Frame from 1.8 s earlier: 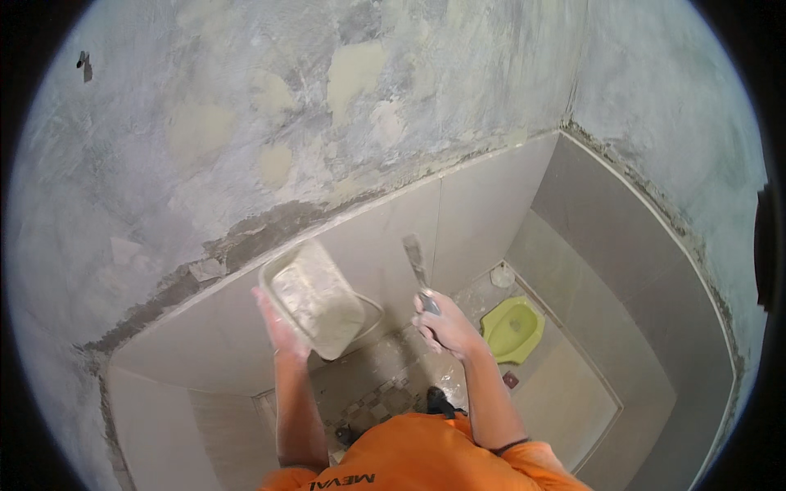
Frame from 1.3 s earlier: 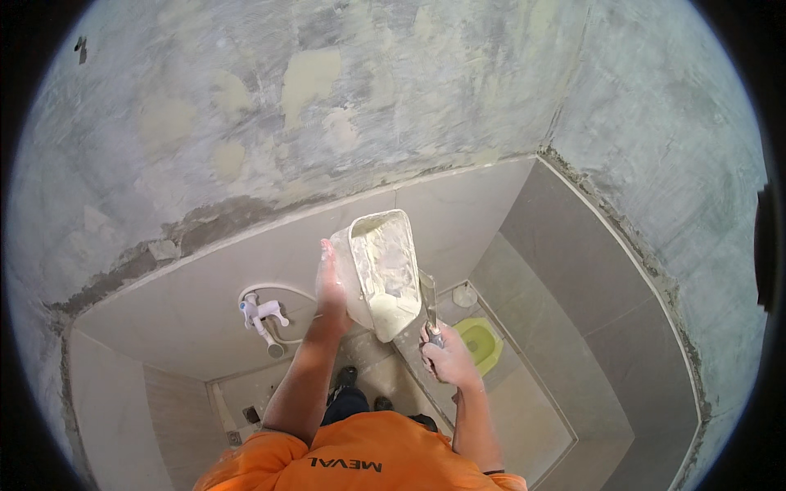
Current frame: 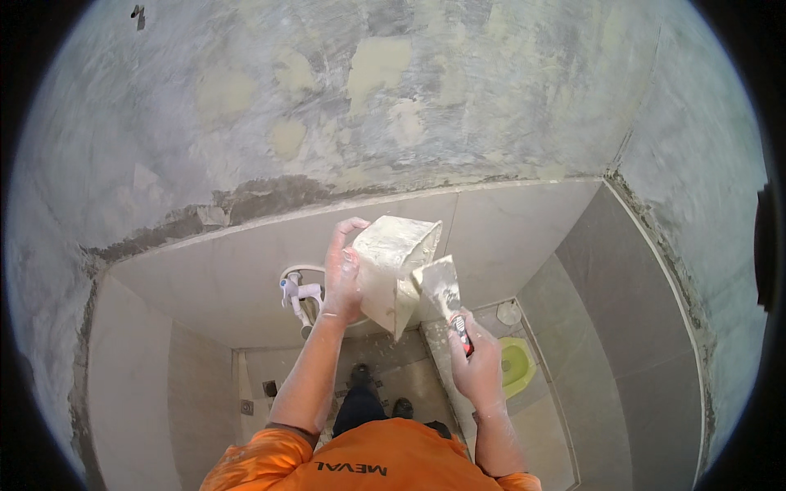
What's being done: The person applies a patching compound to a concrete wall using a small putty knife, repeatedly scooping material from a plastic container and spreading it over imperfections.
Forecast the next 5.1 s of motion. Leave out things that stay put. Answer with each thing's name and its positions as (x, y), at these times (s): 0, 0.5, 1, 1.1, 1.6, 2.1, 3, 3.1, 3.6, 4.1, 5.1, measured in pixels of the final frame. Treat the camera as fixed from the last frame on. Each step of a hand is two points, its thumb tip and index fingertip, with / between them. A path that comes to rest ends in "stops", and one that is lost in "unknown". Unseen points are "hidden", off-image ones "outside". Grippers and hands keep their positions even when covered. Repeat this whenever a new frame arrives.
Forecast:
white plastic container of patching compound: (393, 270) (386, 272) (410, 282) (413, 282) (346, 238) (297, 205) (272, 237) (264, 244) (235, 269) (225, 265) (228, 273)
putty knife with gray and red handle: (450, 307) (419, 332) (422, 337) (423, 344) (451, 294) (461, 190) (466, 172) (454, 170) (425, 212) (320, 233) (396, 229)
left hand: (353, 244)/(367, 224) (340, 253)/(369, 220) (393, 253)/(409, 232) (394, 251)/(411, 228) (299, 197)/(326, 192) (258, 169)/(281, 163) (215, 216)/(245, 204) (207, 225)/(237, 213) (182, 261)/(209, 245) (177, 261)/(201, 241) (193, 268)/(207, 250)
right hand: (454, 335)/(463, 316) (432, 359)/(437, 342) (435, 349)/(449, 352) (437, 354)/(453, 356) (469, 300)/(444, 317) (462, 200)/(447, 213) (449, 188)/(457, 191) (422, 193)/(435, 191) (410, 223)/(419, 221) (312, 259)/(323, 251) (382, 247)/(386, 240)

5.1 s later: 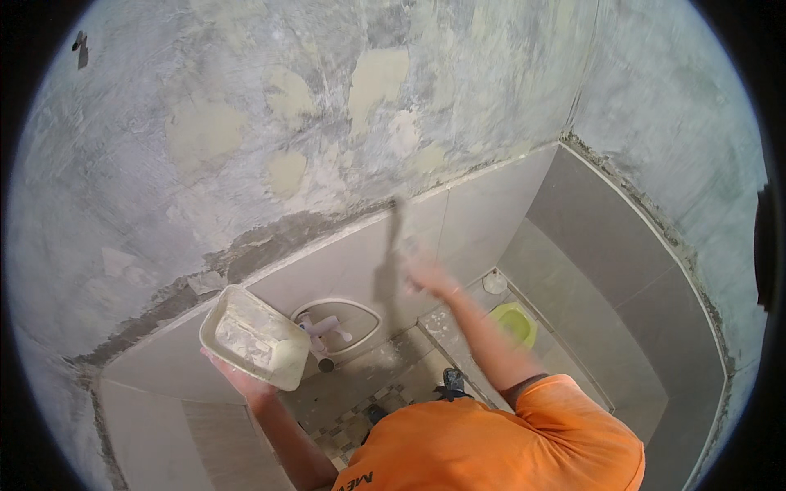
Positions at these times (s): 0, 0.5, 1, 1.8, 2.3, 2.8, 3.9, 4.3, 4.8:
white plastic container of patching compound: (254, 338) (260, 333) (278, 325) (287, 333) (247, 349) (262, 328) (217, 396) (272, 329) (432, 222)
putty knife with gray and red handle: (407, 239) (333, 259) (479, 181) (440, 192) (326, 273) (425, 168) (279, 269) (372, 292) (496, 242)
left hand: (215, 347)/(218, 320) (232, 339)/(226, 316) (225, 333)/(239, 302) (244, 332)/(251, 314) (246, 351)/(222, 334) (230, 330)/(226, 306) (201, 403)/(192, 386) (248, 325)/(240, 309) (377, 209)/(401, 198)
right hand: (399, 260)/(397, 252) (337, 299)/(338, 283) (459, 195)/(461, 195) (429, 201)/(425, 209) (338, 321)/(329, 299) (396, 185)/(395, 193) (272, 313)/(281, 306) (376, 310)/(369, 311) (510, 238)/(492, 272)

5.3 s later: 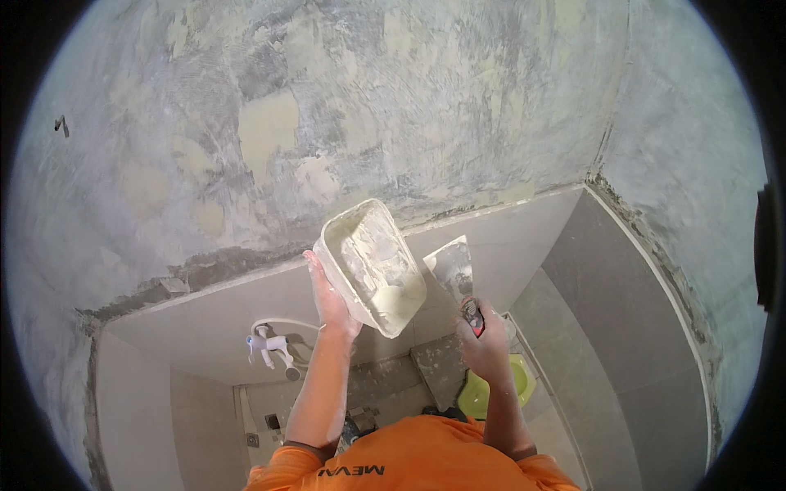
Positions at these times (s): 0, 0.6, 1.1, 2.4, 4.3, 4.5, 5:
white plastic container of patching compound: (371, 266) (374, 255) (324, 231) (369, 182) (221, 211) (217, 215) (237, 211)
putty knife with gray and red handle: (463, 290) (454, 303) (452, 291) (459, 273) outside (367, 4) outside
left hand: (305, 253)/(342, 234) (295, 251)/(334, 217) (244, 241)/(279, 200) (281, 139)/(346, 123) (162, 203)/(199, 170) (167, 206)/(199, 177) (177, 201)/(217, 170)
right hand: (460, 317)/(463, 310) (462, 324)/(457, 322) (457, 321)/(459, 306) (522, 283)/(526, 279) (390, 2)/outside (390, 81)/(390, 27) (420, 53)/outside

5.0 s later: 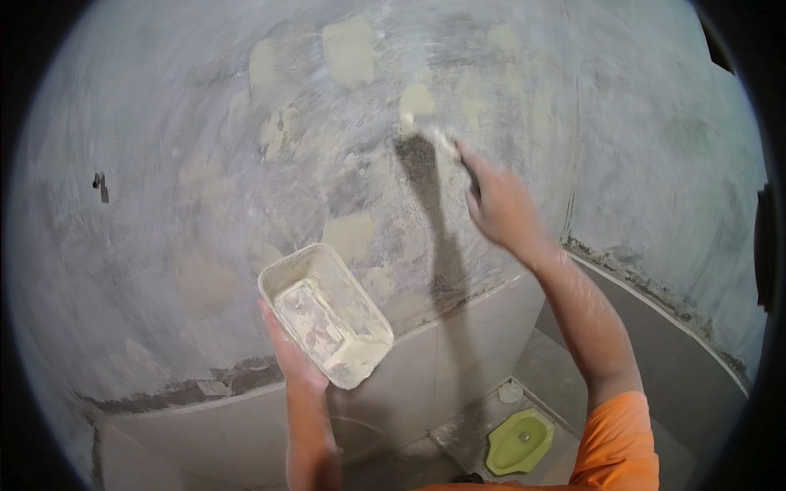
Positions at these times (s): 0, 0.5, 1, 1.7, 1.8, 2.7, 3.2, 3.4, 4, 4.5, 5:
white plastic container of patching compound: (325, 314) (316, 323) (310, 330) (321, 331) (321, 332) (334, 321) (329, 324) (336, 316) (410, 287) (433, 263) (432, 230)
putty knife with gray and red handle: (447, 145) (424, 248) (468, 112) (449, 247) (447, 201) (457, 284) (459, 211) (431, 274) (461, 309) (552, 255) (508, 240)
left hand: (261, 304)/(297, 277) (268, 310)/(294, 289) (246, 318)/(278, 290) (261, 320)/(295, 296) (258, 318)/(295, 294) (274, 307)/(312, 286) (260, 314)/(303, 280) (267, 311)/(311, 277) (340, 274)/(392, 248) (377, 243)/(423, 227) (373, 230)/(402, 209)
right hand: (475, 190)/(459, 141) (443, 285)/(439, 246) (488, 157)/(479, 114) (480, 281)/(457, 241) (481, 243)/(460, 198) (497, 319)/(472, 269) (487, 253)/(477, 210) (458, 305)/(449, 269) (493, 328)/(477, 294) (569, 271)/(562, 244) (535, 250)/(522, 228)

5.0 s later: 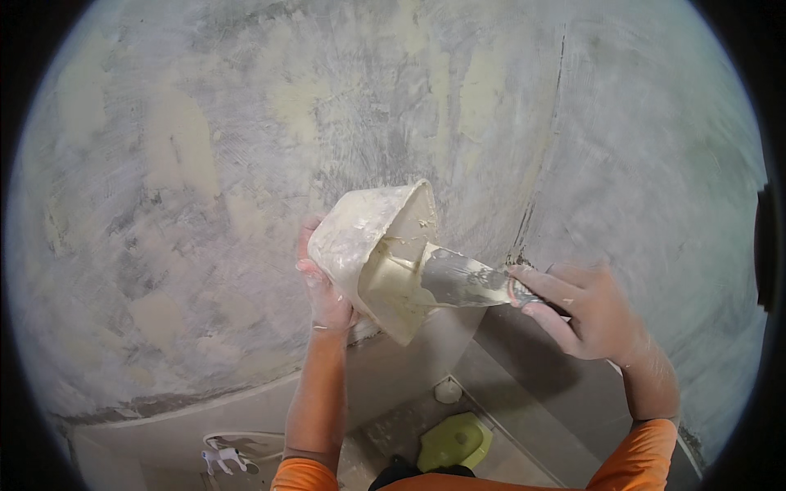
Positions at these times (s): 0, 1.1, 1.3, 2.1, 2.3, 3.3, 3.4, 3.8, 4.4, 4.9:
white plastic container of patching compound: (378, 255) (453, 209) (491, 197) (505, 150) (566, 169) (478, 153) (474, 145) (436, 133) (437, 145) (428, 165)
putty knife with gray and red handle: (496, 286) (582, 282) (595, 259) (597, 241) (596, 238) (610, 205) (612, 170) (568, 77) (575, 117) (530, 116)
left hand: (291, 259)/(334, 219) (372, 180)/(406, 163) (422, 165)/(448, 149) (461, 117)/(454, 108) (565, 135)/(516, 121) (414, 108)/(431, 105) (408, 101)/(424, 99) (363, 82)/(377, 85) (361, 88)/(370, 95) (347, 139)/(372, 126)
right hand: (533, 305)/(517, 272) (609, 283)/(590, 287) (619, 260)/(599, 267) (614, 262)/(608, 271) (616, 253)/(605, 232) (630, 225)/(607, 215) (630, 188)/(606, 182) (572, 99)/(576, 72) (581, 135)/(578, 117) (551, 135)/(545, 134)

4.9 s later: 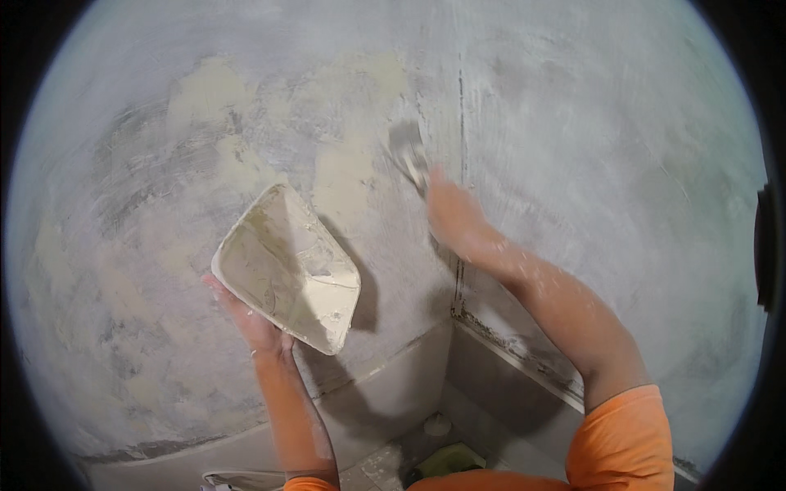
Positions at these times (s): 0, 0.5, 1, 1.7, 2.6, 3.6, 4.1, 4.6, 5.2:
white plastic container of patching compound: (289, 268) (305, 257) (305, 260) (315, 275) (393, 259) (346, 250) (303, 260) (317, 273) (323, 314)
putty knife with gray and red handle: (418, 167) (421, 62) (459, 197) (455, 183) (446, 295) (512, 183) (452, 178) (490, 241) (380, 318)
left hand: (208, 279)/(243, 243) (215, 266)/(254, 227) (220, 266)/(260, 228) (236, 279)/(274, 243) (311, 256)/(341, 215) (260, 243)/(294, 220) (218, 275)/(254, 233) (228, 275)/(267, 240) (238, 301)/(273, 253)
right hand: (443, 184)/(442, 179) (455, 107)/(456, 87) (493, 220)/(488, 207) (482, 212)/(480, 204) (498, 314)/(491, 297) (525, 227)/(514, 208) (472, 205)/(471, 192) (548, 263)/(553, 250) (425, 311)/(430, 307)

